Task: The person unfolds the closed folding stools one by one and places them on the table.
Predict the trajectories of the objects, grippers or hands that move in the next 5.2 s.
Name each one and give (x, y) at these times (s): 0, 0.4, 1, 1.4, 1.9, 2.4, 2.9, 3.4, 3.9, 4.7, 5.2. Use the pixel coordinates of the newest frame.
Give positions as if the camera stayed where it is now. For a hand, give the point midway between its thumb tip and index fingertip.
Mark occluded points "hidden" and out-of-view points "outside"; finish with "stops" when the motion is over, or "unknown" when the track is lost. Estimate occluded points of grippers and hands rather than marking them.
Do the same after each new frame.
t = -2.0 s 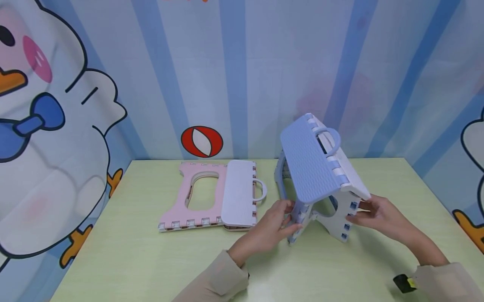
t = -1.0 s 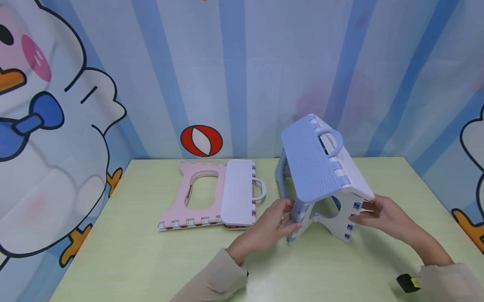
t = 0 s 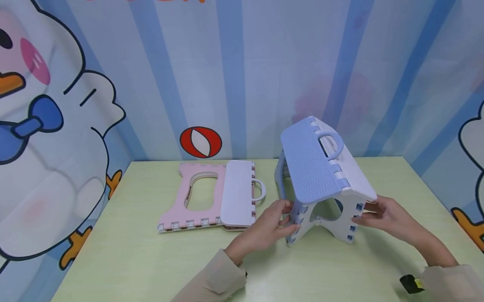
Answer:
left hand: (293, 211) (293, 211) (293, 211) (293, 210) (286, 202) (272, 179) (275, 164) (297, 154) (313, 154) stops
right hand: (345, 205) (345, 205) (347, 206) (345, 206) (353, 207) (368, 188) (369, 166) (352, 151) (335, 149) (328, 150) (329, 149)

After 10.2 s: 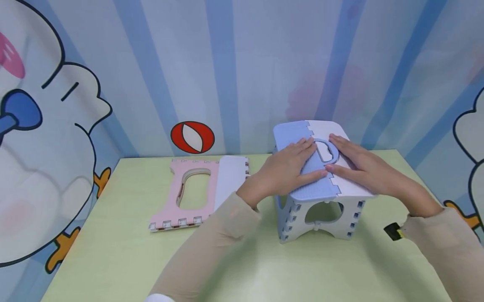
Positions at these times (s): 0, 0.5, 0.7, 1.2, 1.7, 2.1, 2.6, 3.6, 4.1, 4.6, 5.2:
left hand: (314, 157) (316, 156) (314, 158) (298, 166) (282, 176) (262, 183) (237, 186) (199, 201) (186, 208) (180, 212) (180, 213)
right hand: (322, 152) (325, 151) (331, 155) (332, 169) (311, 193) (280, 209) (255, 209) (243, 188) (242, 187) (249, 181) (254, 182)

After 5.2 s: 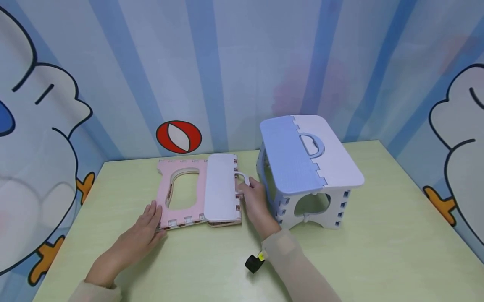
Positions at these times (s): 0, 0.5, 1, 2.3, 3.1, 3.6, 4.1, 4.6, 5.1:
pink and white folding stool: (197, 190) (197, 190) (194, 188) (189, 181) (183, 177) (178, 176) (171, 174) (165, 173) (161, 172)
right hand: (244, 179) (245, 180) (243, 173) (232, 160) (223, 151) (210, 147) (196, 141) (185, 138) (177, 136)

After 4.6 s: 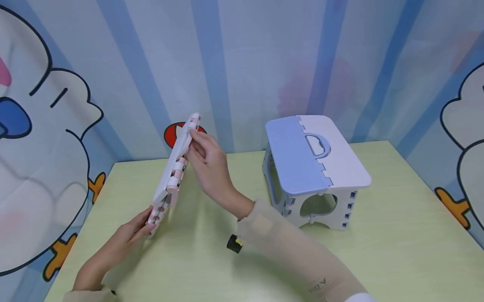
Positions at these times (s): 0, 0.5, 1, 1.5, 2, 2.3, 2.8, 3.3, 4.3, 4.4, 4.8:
pink and white folding stool: (172, 173) (168, 172) (163, 170) (160, 170) (153, 172) (151, 172) (146, 172) (142, 172) (137, 172) stops
left hand: (161, 208) (160, 211) (159, 212) (158, 213) (156, 213) (154, 213) (152, 214) stops
right hand: (191, 139) (184, 137) (176, 137) (168, 135) (156, 134) (152, 133) (143, 135) (138, 135) (124, 135) stops

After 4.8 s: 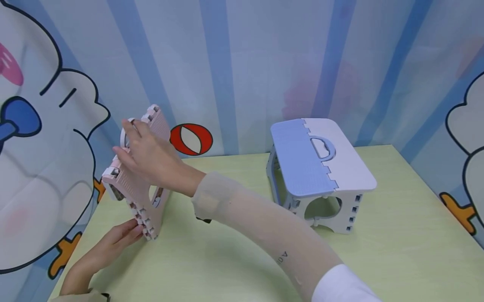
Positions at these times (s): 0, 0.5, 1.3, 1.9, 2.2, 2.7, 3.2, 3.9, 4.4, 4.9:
left hand: (154, 214) (153, 211) (146, 200) stops
right hand: (129, 136) (128, 136) (126, 137) (124, 136) (129, 139) (149, 155) (153, 179) (146, 204) stops

